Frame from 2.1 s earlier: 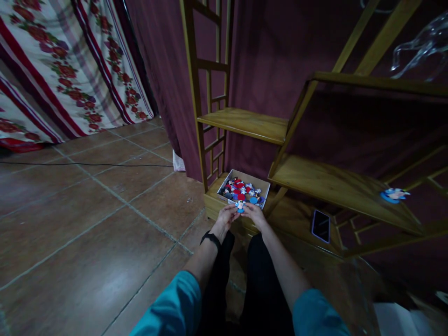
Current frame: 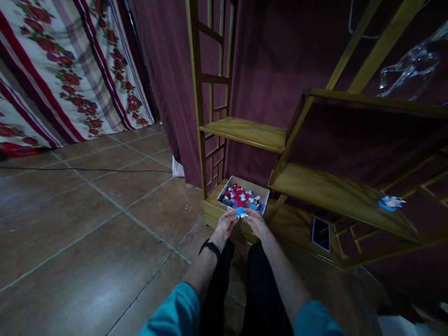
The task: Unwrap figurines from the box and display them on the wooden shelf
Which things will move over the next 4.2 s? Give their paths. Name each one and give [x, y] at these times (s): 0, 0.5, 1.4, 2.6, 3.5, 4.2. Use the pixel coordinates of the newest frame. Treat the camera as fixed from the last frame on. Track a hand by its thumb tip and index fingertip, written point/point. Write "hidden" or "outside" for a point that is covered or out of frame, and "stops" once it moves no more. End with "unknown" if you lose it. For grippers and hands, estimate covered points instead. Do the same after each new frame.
left hand: [239, 216]/[237, 211] [237, 214]/[235, 212] [238, 215]/[237, 213] [246, 222]/[242, 212] [246, 222]/[243, 215] [239, 214]/[239, 213]

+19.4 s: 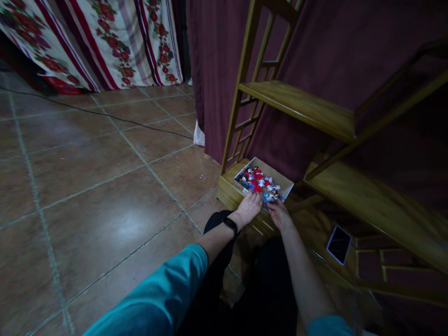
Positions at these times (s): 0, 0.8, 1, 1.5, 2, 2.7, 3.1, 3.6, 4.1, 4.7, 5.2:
small white figurine with blue base: [270, 198] [269, 197] [265, 197] stops

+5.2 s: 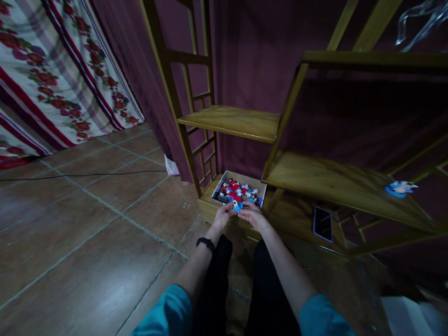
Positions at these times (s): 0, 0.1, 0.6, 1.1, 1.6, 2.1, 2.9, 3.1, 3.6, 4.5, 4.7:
small white figurine with blue base: [237, 206] [237, 206] [238, 207] [238, 205] [238, 204] [236, 205] [249, 220] [262, 216] [295, 197] [248, 204] [237, 205]
left hand: [238, 211]/[238, 205] [238, 210]/[238, 205] [238, 210]/[237, 204] [239, 212]/[235, 203] [240, 211]/[236, 203] [240, 213]/[236, 204] [254, 230]/[247, 216] [267, 228]/[258, 214] [303, 212]/[294, 195] [252, 215]/[250, 196] [242, 217]/[241, 202]
right hand: [240, 212]/[242, 203] [240, 212]/[242, 204] [243, 207]/[244, 205] [242, 207]/[242, 203] [241, 209]/[240, 203] [240, 210]/[238, 205] [258, 230]/[252, 220] [272, 228]/[265, 216] [305, 214]/[294, 196] [251, 215]/[250, 199] [240, 214]/[241, 200]

